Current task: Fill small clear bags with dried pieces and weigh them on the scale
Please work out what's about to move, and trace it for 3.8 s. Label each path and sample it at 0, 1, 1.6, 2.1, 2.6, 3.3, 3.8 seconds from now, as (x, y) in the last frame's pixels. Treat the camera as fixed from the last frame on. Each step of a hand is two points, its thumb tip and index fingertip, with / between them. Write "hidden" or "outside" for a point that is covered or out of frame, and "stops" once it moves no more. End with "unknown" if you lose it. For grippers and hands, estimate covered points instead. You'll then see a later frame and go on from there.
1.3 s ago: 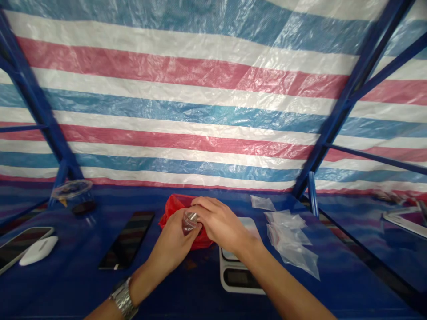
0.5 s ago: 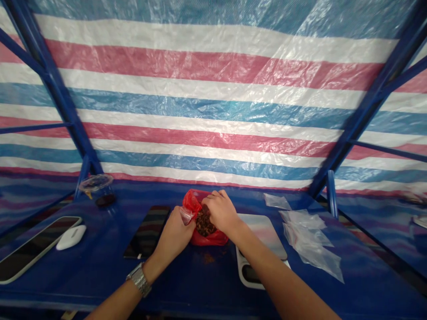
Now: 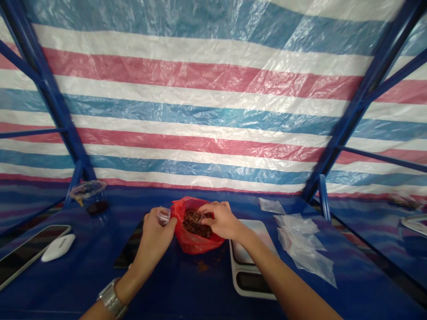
small clear zip bag: (163, 216) (183, 212) (180, 231) (190, 230) (193, 227) (186, 228) (188, 227)
small clear scoop cup: (202, 217) (207, 203) (201, 226) (205, 214) (199, 218) (201, 219) (197, 215)
left hand: (174, 215)/(170, 215) (193, 207)/(189, 204) (189, 231)/(185, 231) (195, 230)/(194, 228) (200, 224)/(198, 221) (194, 227)/(192, 228) (197, 226)/(195, 223)
right hand: (202, 220)/(197, 216) (213, 208)/(200, 200) (211, 230)/(197, 228) (210, 216)/(202, 212) (204, 217)/(193, 218) (205, 224)/(196, 221) (205, 215)/(192, 214)

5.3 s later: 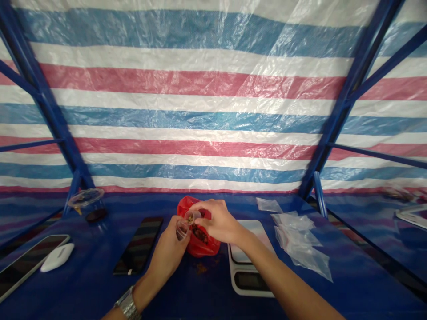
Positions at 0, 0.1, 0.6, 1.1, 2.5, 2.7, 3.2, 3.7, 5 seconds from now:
small clear zip bag: (182, 230) (184, 229) (182, 227) (180, 233) (186, 232) (191, 230) (187, 224) (200, 223) (249, 233)
small clear scoop cup: (193, 216) (190, 220) (196, 212) (207, 217) (206, 214) (198, 220) (201, 211) (199, 211) hidden
left hand: (190, 228)/(188, 227) (191, 228)/(189, 226) (191, 226)/(187, 225) (182, 238)/(184, 231) (196, 230)/(190, 225) (201, 226)/(195, 222) (196, 223)/(190, 214) unknown
right hand: (198, 219)/(190, 216) (194, 222)/(184, 220) (198, 215)/(192, 209) (213, 218)/(207, 217) (211, 217)/(203, 213) (206, 222)/(193, 222) (206, 216)/(199, 210) (206, 219)/(202, 218) (272, 216)/(266, 217)

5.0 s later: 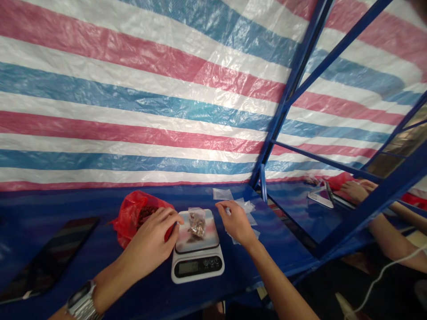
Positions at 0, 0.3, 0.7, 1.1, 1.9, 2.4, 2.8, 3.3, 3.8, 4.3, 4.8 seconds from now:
small clear zip bag: (196, 224) (196, 224) (196, 224) (198, 225) (158, 207) (151, 214) (155, 213) (156, 213) (169, 211) (177, 225) (197, 228)
red plastic bag of dried pieces: (141, 218) (141, 218) (141, 218) (141, 218) (137, 223) (131, 225) (133, 226) (141, 223) (138, 217) stops
left hand: (178, 225)/(183, 228) (169, 233)/(176, 231) (169, 215)/(174, 209) (152, 205)/(152, 199) (112, 218)/(119, 208) (109, 219)/(117, 210) (126, 216)/(132, 202) (143, 218)/(151, 206) (155, 219)/(150, 192) (180, 220)/(182, 208) (168, 213)/(173, 207)
right hand: (220, 205)/(214, 207) (221, 205)/(215, 207) (218, 205)/(212, 207) (199, 212)/(206, 207) (162, 211)/(160, 198) (160, 213)/(150, 209) (165, 212)/(153, 209) (163, 214)/(151, 209) (168, 208)/(173, 200) (176, 225)/(172, 212) (202, 221)/(199, 205)

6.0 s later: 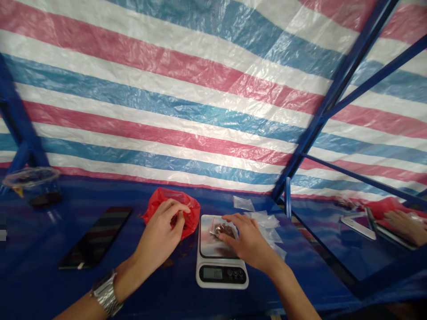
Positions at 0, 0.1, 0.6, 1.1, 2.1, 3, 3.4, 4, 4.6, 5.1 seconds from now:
small clear zip bag: (222, 230) (223, 229) (206, 217) (210, 222) (207, 220) (219, 207) stops
small clear zip bag: (244, 204) (244, 204) (244, 204) (244, 204) (244, 204) (244, 204) (244, 204) (237, 197) (205, 221) (177, 207)
red plastic bag of dried pieces: (172, 212) (172, 212) (172, 212) (172, 212) (172, 212) (172, 221) (169, 215) (169, 219) stops
left hand: (184, 213)/(192, 214) (194, 220)/(198, 222) (207, 209)/(209, 209) (209, 210)/(211, 215) (204, 207)/(206, 210) (147, 216)/(162, 208) (146, 217)/(151, 203) (157, 200)/(163, 192) (210, 229)/(211, 203) (185, 206)/(185, 195)
right hand: (222, 233)/(221, 220) (221, 233)/(219, 224) (213, 215)/(214, 212) (219, 208)/(216, 211) (213, 206)/(211, 209) (184, 221)/(186, 217) (194, 209)/(188, 195) (236, 199)/(236, 194) (202, 214)/(207, 202) (205, 207)/(203, 200)

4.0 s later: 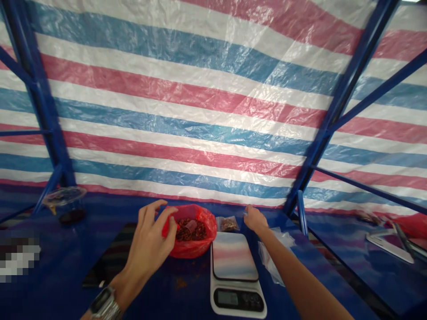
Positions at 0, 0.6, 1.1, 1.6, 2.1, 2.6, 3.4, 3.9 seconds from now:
small clear zip bag: (248, 213) (216, 244) (190, 232) (170, 242) (168, 269) (173, 262) (172, 263) (172, 246)
small clear scoop cup: (191, 226) hidden hidden hidden hidden (192, 237) (192, 240) (192, 227)
left hand: (172, 219)/(177, 211) (223, 249)/(223, 222) (198, 226)/(198, 214) (175, 235)/(180, 232) (174, 264)/(179, 266) (176, 253)/(182, 248) (177, 257)/(175, 256) (186, 241)/(176, 235)
right hand: (247, 215)/(246, 210) (215, 235)/(219, 221) (218, 227)/(216, 220) (199, 236)/(185, 226) (195, 237)/(186, 228) (199, 244)/(190, 238) (194, 243)/(186, 238) (198, 230)/(190, 221)

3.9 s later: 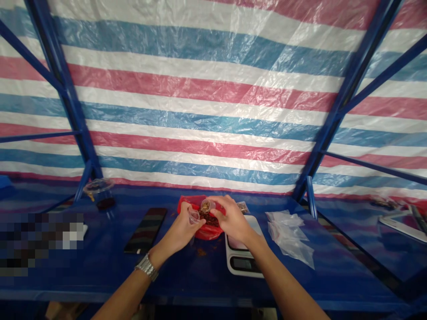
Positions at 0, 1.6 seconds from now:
small clear zip bag: (193, 218) (179, 225)
small clear scoop cup: (207, 206) (200, 217)
left hand: (203, 218)/(194, 214) (189, 211)/(184, 216)
right hand: (213, 209)/(205, 201) (201, 220)/(195, 217)

